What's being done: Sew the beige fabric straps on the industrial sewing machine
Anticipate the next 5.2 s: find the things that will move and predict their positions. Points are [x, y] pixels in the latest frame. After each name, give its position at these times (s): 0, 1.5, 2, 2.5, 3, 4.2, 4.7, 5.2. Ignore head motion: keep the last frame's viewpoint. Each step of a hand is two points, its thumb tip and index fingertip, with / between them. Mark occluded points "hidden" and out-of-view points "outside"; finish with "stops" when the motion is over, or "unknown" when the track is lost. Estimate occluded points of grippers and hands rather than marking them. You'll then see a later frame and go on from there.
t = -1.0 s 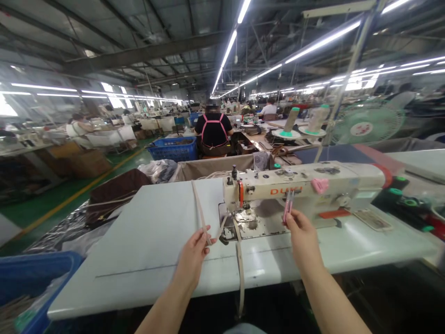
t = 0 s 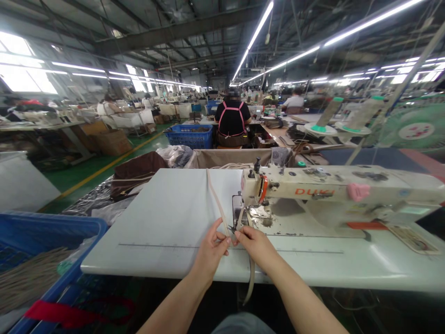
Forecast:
pink thread snips: [234, 231] [255, 230] [290, 220] [314, 205] stops
beige fabric strap: [217, 201] [212, 177] stops
left hand: [233, 236]/[222, 218] [192, 202]/[186, 194] [225, 233]/[227, 215] [207, 220]/[206, 209] [204, 227]/[210, 222] [197, 230]/[206, 224] [200, 229]/[207, 224] [205, 227]/[210, 222]
right hand: [235, 231]/[238, 242] [256, 231]/[258, 239] [289, 220]/[288, 215] [315, 206]/[306, 207] [316, 171]/[314, 164] [389, 179]/[388, 184] unknown

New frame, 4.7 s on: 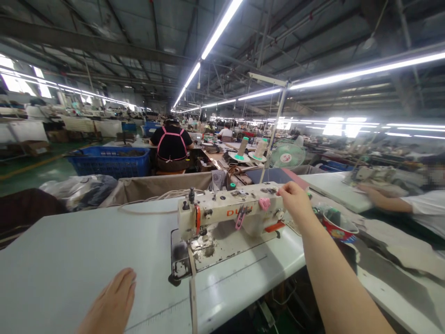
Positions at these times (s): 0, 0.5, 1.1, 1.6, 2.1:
left hand: [121, 296]/[134, 282] [129, 289]/[138, 277] [130, 289]/[137, 275] [130, 288]/[138, 275] [130, 292]/[137, 278]

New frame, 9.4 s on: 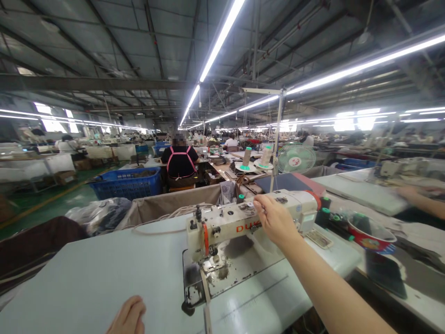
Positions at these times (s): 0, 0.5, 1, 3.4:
beige fabric strap: [207, 302] [207, 302] [207, 302] [210, 327]
right hand: [255, 201]/[252, 203] [258, 234]/[254, 240] outside outside

